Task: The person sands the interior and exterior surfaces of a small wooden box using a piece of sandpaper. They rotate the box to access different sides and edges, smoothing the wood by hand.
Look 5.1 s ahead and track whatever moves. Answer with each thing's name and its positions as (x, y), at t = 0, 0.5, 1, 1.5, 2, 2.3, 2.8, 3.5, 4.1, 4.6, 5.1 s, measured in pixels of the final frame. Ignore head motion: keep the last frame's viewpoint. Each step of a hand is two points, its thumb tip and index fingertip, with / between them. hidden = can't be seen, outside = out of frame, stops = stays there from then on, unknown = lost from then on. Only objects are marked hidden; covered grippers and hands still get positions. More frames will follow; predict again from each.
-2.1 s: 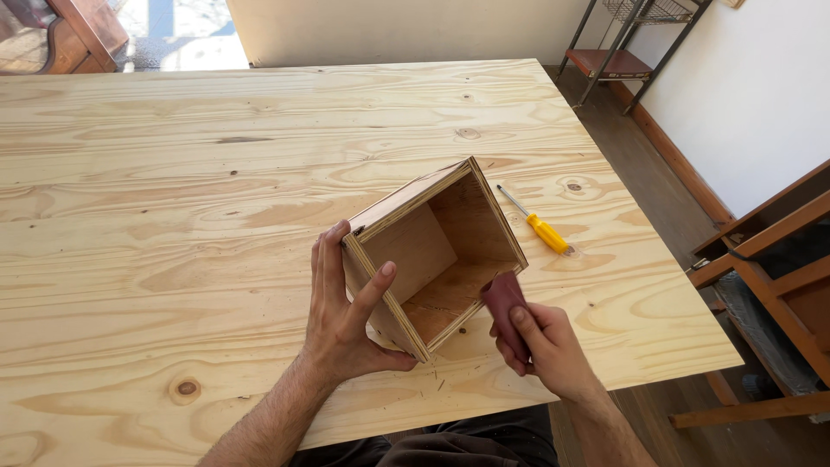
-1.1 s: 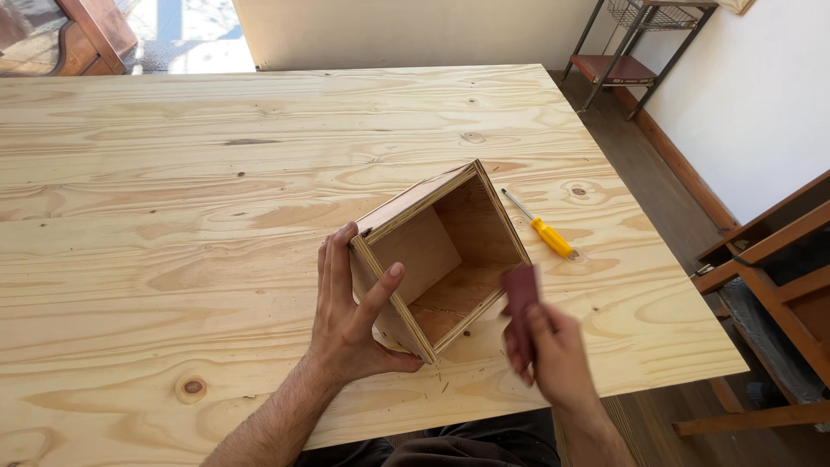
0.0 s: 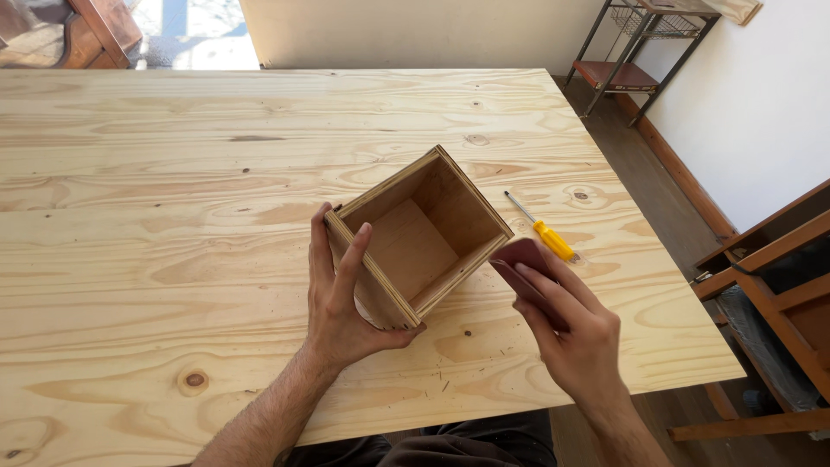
small plywood box: (416, 237) (417, 239) (422, 244) (425, 246) (420, 241) (392, 241) (440, 283) (407, 250) (403, 248) (397, 250) (391, 253)
maroon sandpaper: (525, 276) (485, 262) (439, 319) (453, 320) (457, 309) (508, 264) (537, 276) (481, 262) (459, 287) (462, 287) (492, 251)
left hand: (423, 323)/(366, 227) (426, 327)/(368, 233) (417, 308)/(361, 243) (433, 333)/(366, 250) (431, 327)/(366, 242) (408, 307)/(325, 219) (430, 355)/(428, 298) (360, 231)/(347, 251) (354, 230)/(346, 253) (350, 237)/(346, 257) (355, 243)/(346, 264)
right hand: (522, 300)/(524, 269) (508, 289)/(466, 267) (442, 359)/(412, 335) (442, 364)/(426, 339) (470, 347)/(432, 325) (521, 295)/(501, 269) (554, 308)/(521, 283) (486, 288)/(449, 273) (483, 316)/(431, 298) (464, 313)/(416, 290) (490, 274)/(452, 251)

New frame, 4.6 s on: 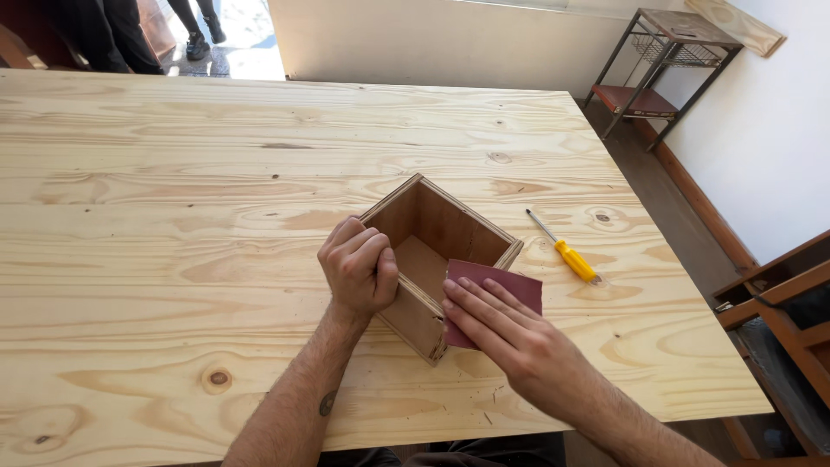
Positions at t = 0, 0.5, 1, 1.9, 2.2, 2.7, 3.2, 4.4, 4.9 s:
small plywood box: (428, 262) (421, 265) (428, 261) (461, 246) (451, 253) (440, 250) stops
maroon sandpaper: (492, 302) (522, 269) (490, 322) (542, 249) (536, 254) (508, 289) (491, 325) (483, 331) (505, 297)
left hand: (383, 246)/(377, 266) (388, 252)/(376, 273) (386, 258)/(374, 278) (430, 258)/(427, 217) (400, 219)/(404, 252) (400, 269)/(399, 289) (409, 280)/(405, 300) stops
right hand: (492, 328)/(446, 302) (519, 290)/(483, 266) (489, 335)/(445, 322) (560, 271)/(529, 239) (535, 275)/(505, 243) (520, 314)/(481, 279) (502, 351)/(454, 324) (480, 358)/(446, 332) (509, 327)/(479, 290)

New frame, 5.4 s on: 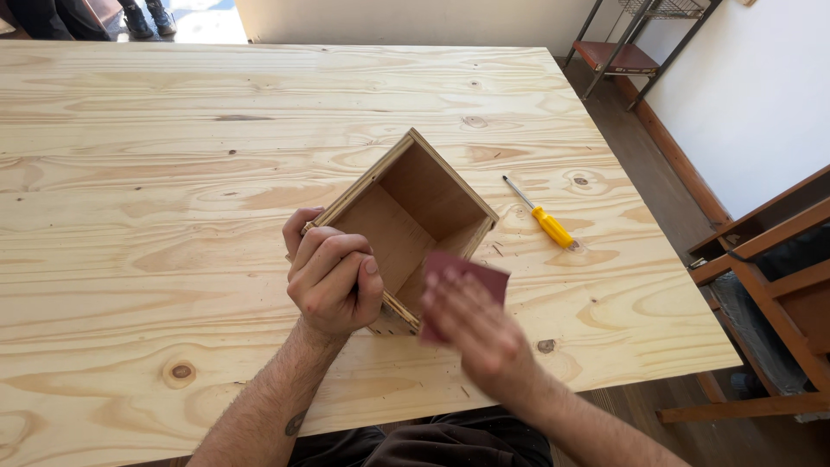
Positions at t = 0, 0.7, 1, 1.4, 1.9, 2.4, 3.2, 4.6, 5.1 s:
small plywood box: (401, 228) (387, 221) (389, 228) (396, 230) (370, 228) (377, 230) (378, 232) (409, 251) (442, 263)
maroon sandpaper: (462, 298) (439, 298) (459, 278) (481, 263) (452, 281) (447, 325) (472, 276) (490, 325) (458, 355)
left hand: (362, 258)/(366, 279) (360, 232)/(361, 242) (303, 226)/(338, 207) (350, 221)/(361, 240) (341, 243)/(335, 277) (371, 271)/(363, 295) (375, 271)/(370, 293) (450, 356)/(442, 338) (430, 350)/(437, 277)
right hand: (473, 321)/(429, 298) (440, 324)/(395, 302) (450, 302)/(416, 287) (489, 287)/(448, 252) (450, 311)/(422, 269) (455, 352)/(411, 324) (472, 303)/(447, 263) (492, 356)/(460, 333) (460, 403)/(428, 365)

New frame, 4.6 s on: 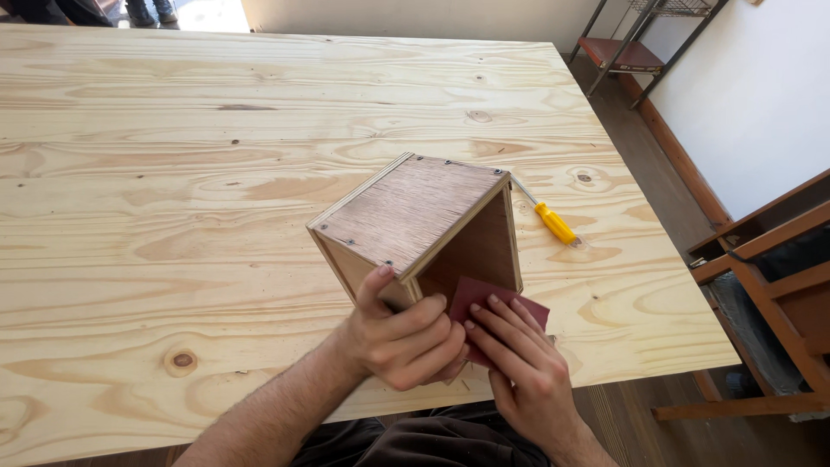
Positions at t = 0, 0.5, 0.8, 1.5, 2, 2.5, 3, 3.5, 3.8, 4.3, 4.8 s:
small plywood box: (420, 244) (454, 256) (450, 250) (447, 241) (445, 237) (444, 237) (440, 235) (434, 234) stops
maroon sandpaper: (498, 319) (464, 349) (454, 331) (454, 301) (447, 293) (439, 284) (432, 276) (433, 294) (429, 289) (433, 281) (430, 278)
left hand: (460, 349)/(451, 331) (441, 342)/(449, 270) (428, 324)/(434, 246) (427, 296)/(432, 225) (424, 291)/(421, 211) (407, 279)/(413, 215) (405, 268)/(412, 217) (396, 257)/(406, 212) (389, 247)/(403, 204) (386, 243)/(402, 203) (385, 241)/(401, 202)
right hand: (499, 350)/(467, 327) (465, 396)/(434, 358) (438, 384)/(415, 340) (438, 330)/(429, 313) (409, 320)/(412, 322) (417, 308)/(412, 305) (398, 309)/(402, 298) (402, 329)/(399, 313) (405, 323)/(391, 299) (403, 301)/(414, 307) (406, 302)/(410, 302)

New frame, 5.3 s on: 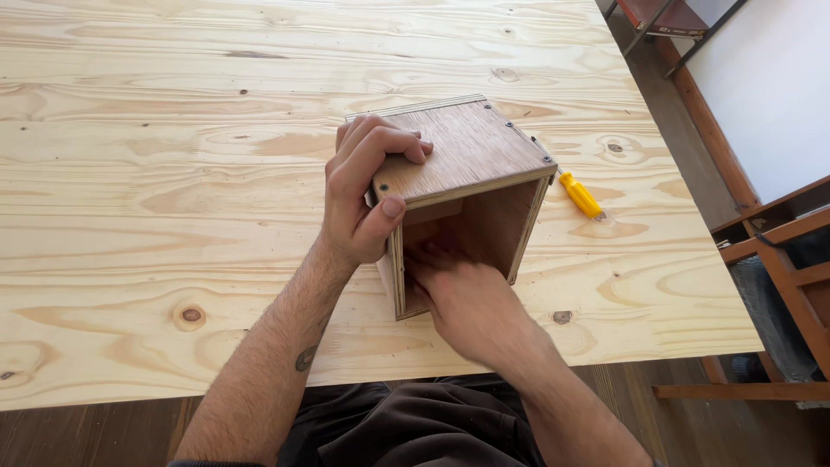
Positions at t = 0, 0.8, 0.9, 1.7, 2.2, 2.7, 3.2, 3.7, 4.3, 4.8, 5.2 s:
small plywood box: (451, 201) (451, 201) (452, 203) (453, 203) (463, 199) (430, 184) (414, 207) stops
maroon sandpaper: (440, 252) (434, 240) (442, 264) (455, 284) (470, 285) (477, 246) (418, 259) (418, 239) (399, 233) (399, 242) (404, 236)
left hand: (400, 208)/(418, 164) (398, 205)/(416, 162) (396, 204)/(419, 167) (424, 164)/(438, 141) (460, 149)/(469, 128) (394, 167)/(409, 87) (352, 224)/(308, 155) (348, 214)/(302, 140) (360, 221)/(307, 145) (365, 224)/(309, 147) (368, 226)/(310, 150)
right hand: (408, 280)/(408, 277) (421, 298)/(424, 298) (420, 300)/(416, 300) (455, 324)/(437, 284) (455, 319)/(438, 279) (473, 286)/(446, 244) (393, 290)/(384, 265) (408, 265)/(400, 254) (391, 274)/(393, 274) (383, 271)/(384, 274) (406, 259)/(393, 262)

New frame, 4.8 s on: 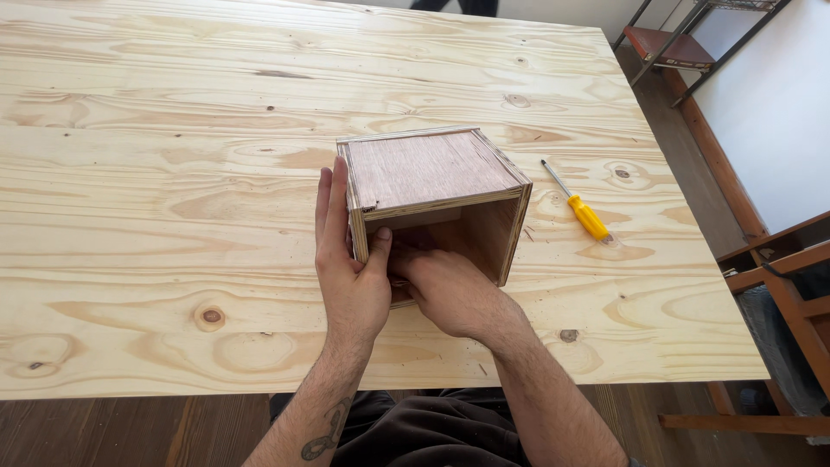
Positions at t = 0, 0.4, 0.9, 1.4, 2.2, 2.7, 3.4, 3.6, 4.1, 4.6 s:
small plywood box: (433, 211) (434, 213) (435, 214) (437, 216) (437, 216) (436, 217) (387, 201) (388, 197) (403, 201) (403, 136)
maroon sandpaper: (414, 250) (418, 245) (420, 271) (425, 298) (424, 289) (431, 289) (449, 315) (467, 304) (443, 276) (422, 209)
left hand: (383, 231)/(336, 158) (386, 234)/(337, 161) (382, 240)/(339, 167) (384, 243)/(340, 168) (385, 246)/(340, 168) (384, 247)/(340, 171) (327, 245)/(248, 220) (331, 253)/(267, 234) (365, 269)/(332, 244) (361, 218)/(350, 168)
right hand: (397, 278)/(398, 281) (419, 268)/(406, 270) (400, 311)/(378, 293) (424, 337)/(383, 301) (422, 338)/(386, 294) (436, 332)/(400, 286) (483, 349)/(446, 312) (513, 335)/(479, 293) (482, 301)/(452, 252) (450, 224)/(437, 185)

